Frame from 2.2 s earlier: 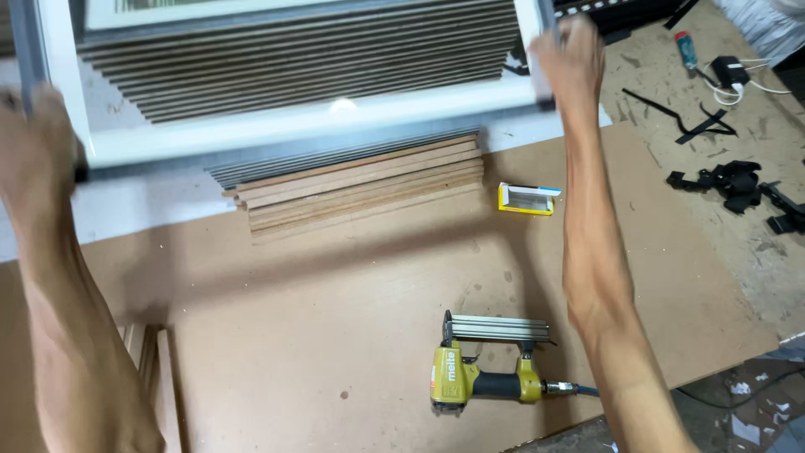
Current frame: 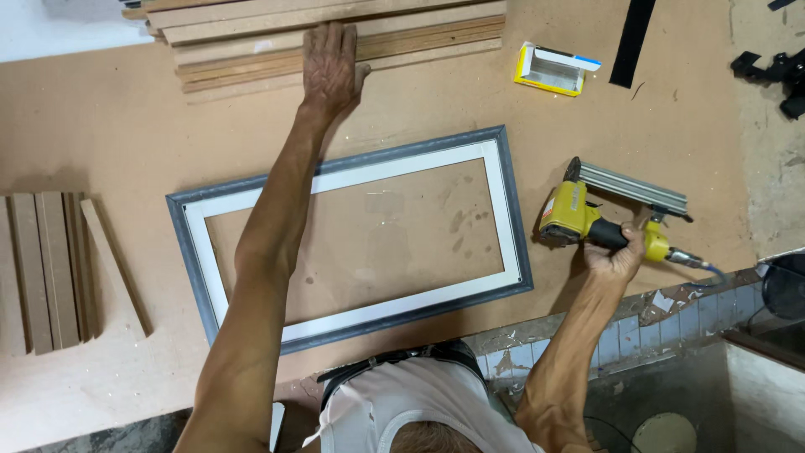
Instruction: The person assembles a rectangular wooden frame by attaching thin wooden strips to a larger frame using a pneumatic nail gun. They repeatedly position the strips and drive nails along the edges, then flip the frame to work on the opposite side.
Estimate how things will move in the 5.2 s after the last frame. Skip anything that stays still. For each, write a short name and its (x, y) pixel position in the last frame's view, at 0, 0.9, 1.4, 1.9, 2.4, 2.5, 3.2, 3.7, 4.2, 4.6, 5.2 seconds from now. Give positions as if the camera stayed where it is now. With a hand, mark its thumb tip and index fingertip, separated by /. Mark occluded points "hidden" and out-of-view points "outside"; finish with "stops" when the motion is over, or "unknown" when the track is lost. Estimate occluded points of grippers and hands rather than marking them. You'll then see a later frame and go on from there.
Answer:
yellow pneumatic nail gun: (606, 216) (605, 242) (598, 239) (600, 240) (599, 239) (600, 239) (510, 198) (505, 194) (480, 204) (422, 218) (422, 217)
long thin wooden strip: hidden hidden (337, 145) (343, 181) (339, 181) (336, 182) (326, 180) (321, 181) (310, 187) (318, 195) (321, 192)
right hand: (628, 226)/(643, 211) (597, 252)/(614, 244) (592, 248)/(609, 241) (593, 240)/(604, 238) (595, 243)/(606, 240) (596, 242)/(604, 239) (512, 205)/(519, 204) (509, 202)/(514, 198) (482, 222)/(491, 217) (425, 230)/(431, 221) (427, 233)/(433, 221)

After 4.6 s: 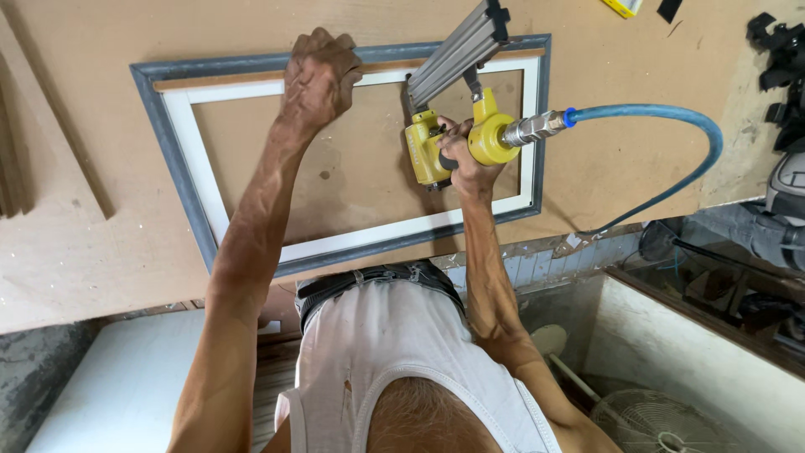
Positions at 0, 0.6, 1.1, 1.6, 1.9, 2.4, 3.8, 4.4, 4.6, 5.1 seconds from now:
yellow pneumatic nail gun: (459, 123) (459, 123) (371, 124) (348, 133) (356, 140) (392, 127) (251, 55) (249, 53) (258, 77) (262, 153)
long thin wooden strip: (352, 69) (351, 68) (344, 67) (343, 66) (350, 63) (327, 77) stops
short thin wooden strip: (53, 116) (53, 116) (53, 116) (53, 116) (53, 116) (39, 76) (196, 169) (202, 169) (205, 176) (202, 201)
left hand: (357, 72)/(354, 66) (360, 69)/(357, 66) (276, 70)/(271, 62) (271, 77)/(275, 73) (273, 76)/(276, 70) (122, 109)/(95, 101) (211, 151)/(197, 145) (213, 150)/(204, 144) (211, 153)/(198, 145) (224, 204)/(214, 198)
right hand: (452, 138)/(463, 130) (454, 143)/(466, 130) (368, 143)/(377, 132) (347, 155)/(356, 140) (356, 163)/(366, 150) (395, 149)/(403, 136) (280, 72)/(290, 74) (280, 63)/(281, 63) (290, 96)/(296, 98) (293, 162)/(298, 164)

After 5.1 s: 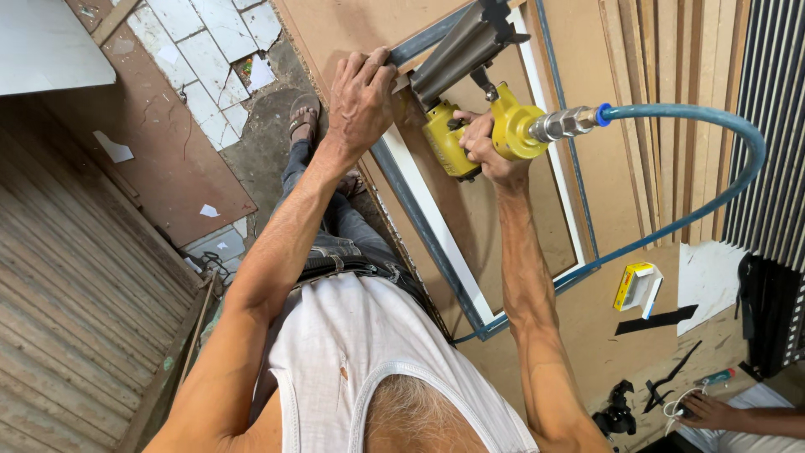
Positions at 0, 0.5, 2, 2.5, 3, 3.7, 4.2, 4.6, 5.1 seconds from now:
grey picture frame with white inner border: (472, 170) (472, 170) hidden (500, 214) stops
yellow pneumatic nail gun: (475, 111) (480, 114) (505, 387) (511, 391) (507, 400) (506, 390) (521, 389) (535, 333) (537, 333)
long thin wooden strip: (560, 132) (560, 132) hidden (427, 266) stops
short thin wooden strip: (421, 69) (425, 67) hidden (535, 333) stops
long thin wooden strip: hidden hidden hidden (606, 117) (572, 122) (530, 187) (524, 183) (528, 184) (520, 179)
right hand: (473, 139)/(478, 144) (476, 148)/(482, 150) (518, 390)/(527, 392) (516, 406)/(514, 409) (512, 412)/(508, 415) (502, 394)/(505, 396) (509, 396)/(514, 400) (526, 333)/(528, 339) (526, 336)/(528, 342)

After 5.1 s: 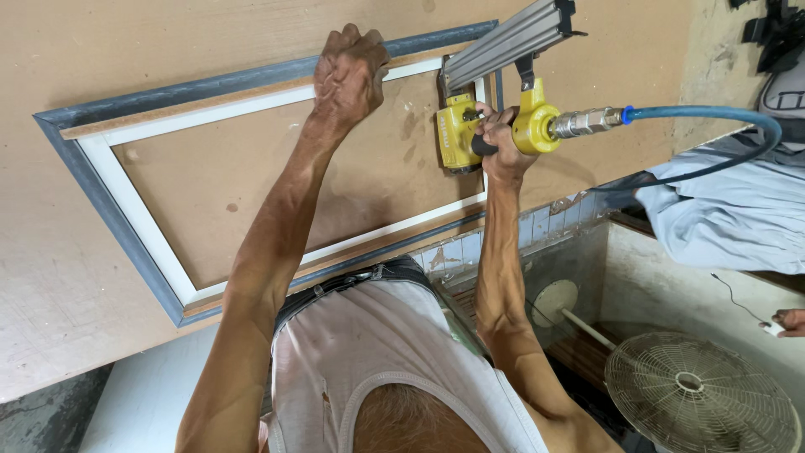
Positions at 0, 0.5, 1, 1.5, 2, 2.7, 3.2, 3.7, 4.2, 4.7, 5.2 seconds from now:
yellow pneumatic nail gun: (497, 107) (450, 122) (415, 124) (381, 134) (274, 143) (288, 152) (309, 174) (271, 166) (274, 165) (310, 165) (333, 133)
long thin wooden strip: (277, 88) (275, 89) (274, 84) (278, 81) (276, 77) (264, 81) (274, 85) (277, 81) (286, 81) (288, 81) (274, 67)
left hand: (382, 66)/(383, 60) (363, 68)/(364, 63) (329, 75)/(324, 72) (284, 81)/(279, 72) (203, 88)/(203, 86) (182, 92)/(171, 73) (151, 119)/(153, 112) (174, 104)/(186, 93) (195, 101)/(207, 92) (205, 90)/(211, 77) outside
right hand: (494, 124)/(501, 126) (449, 146)/(457, 143) (417, 143)/(425, 130) (380, 154)/(388, 139) (280, 167)/(283, 159) (296, 170)/(300, 157) (317, 197)/(322, 188) (276, 188)/(281, 173) (278, 187)/(283, 177) (314, 187)/(317, 176) (343, 150)/(348, 136)

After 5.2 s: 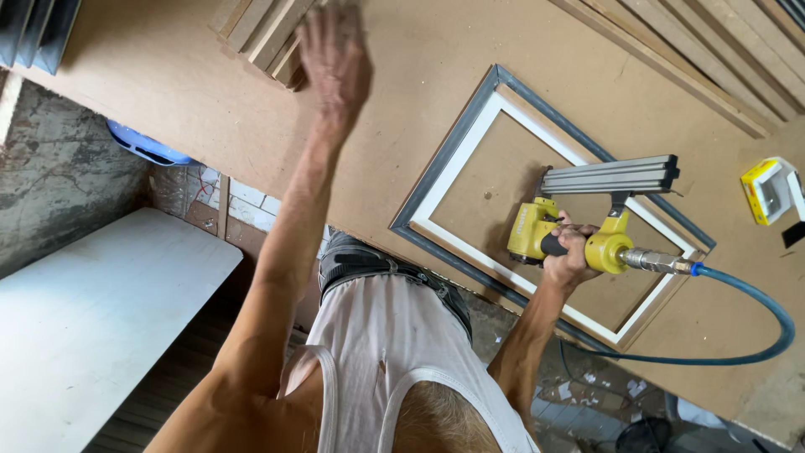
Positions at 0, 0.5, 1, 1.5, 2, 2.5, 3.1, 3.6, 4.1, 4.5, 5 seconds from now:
grey picture frame with white inner border: (547, 211) (547, 211) (547, 211) (547, 211) (547, 211) (547, 211) (547, 211) (547, 211) (547, 211) (527, 214) (550, 232)
yellow pneumatic nail gun: (579, 220) (565, 195) (560, 190) (566, 201) (570, 155) (555, 120) (545, 133) (496, 184) (502, 183) (609, 250) (696, 365)
long thin wooden strip: (509, 287) (509, 287) (509, 287) (509, 287) (509, 287) (509, 287) (509, 287) (509, 287) (509, 287) (506, 290) (534, 312)
short thin wooden strip: (657, 306) (657, 306) (657, 306) (657, 306) (657, 306) (657, 306) (657, 306) (657, 306) (657, 306) (657, 305) (688, 318)
short thin wooden strip: hidden (321, 114) (439, 141) (444, 144) (447, 146) (446, 157) (442, 157) (440, 166) (442, 165) (436, 146) (415, 133)
left hand: (361, 31)/(364, 6) (348, 88)/(351, 69) (428, 163)/(427, 146) (436, 161)/(435, 139) (440, 152)/(440, 137) (443, 150)/(440, 139) (440, 152)/(439, 135) (427, 185)/(419, 175) (421, 181)/(420, 173) (417, 171)/(415, 160) (410, 165)/(406, 155)
right hand: (574, 235)/(588, 230) (560, 208)/(570, 205) (554, 212)/(558, 211) (562, 223)/(570, 221) (570, 181)/(578, 176) (561, 140)/(564, 143) (551, 160)/(559, 162) (506, 208)/(513, 212) (514, 210)/(518, 210) (610, 276)/(618, 268) (721, 388)/(711, 389)

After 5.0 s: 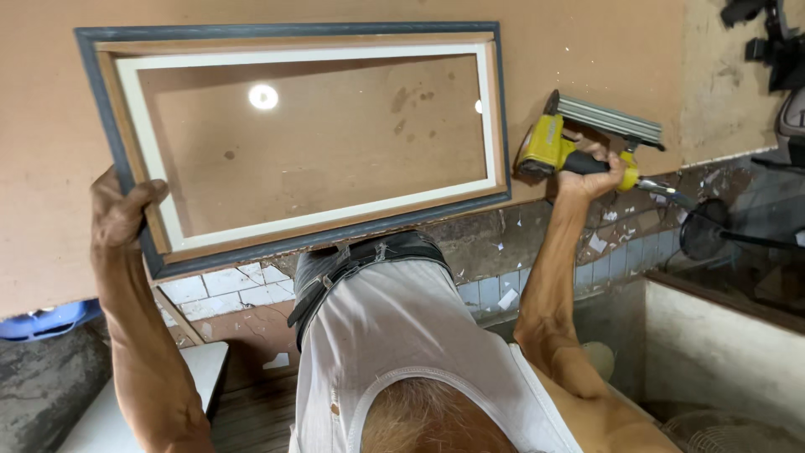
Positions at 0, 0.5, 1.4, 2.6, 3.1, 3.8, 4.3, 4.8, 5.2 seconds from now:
grey picture frame with white inner border: (302, 141) (299, 130) outside hidden hidden hidden hidden hidden hidden
grey picture frame with white inner border: hidden hidden hidden hidden hidden (289, 94) (310, 118) stops
yellow pneumatic nail gun: (581, 145) (561, 121) (561, 121) (561, 121) (561, 121) (561, 121) (561, 121) (573, 117) (570, 87)
short thin wooden strip: (496, 113) (480, 108) hidden hidden hidden hidden hidden hidden hidden
long thin wooden strip: (296, 43) outside outside hidden hidden hidden hidden hidden hidden
short thin wooden strip: (132, 154) (105, 140) hidden hidden hidden hidden hidden hidden hidden
left hand: (158, 183)/(153, 176) (129, 186)/(118, 161) outside outside unknown
right hand: (618, 147)/(613, 154) (453, 198)/(416, 197) unknown

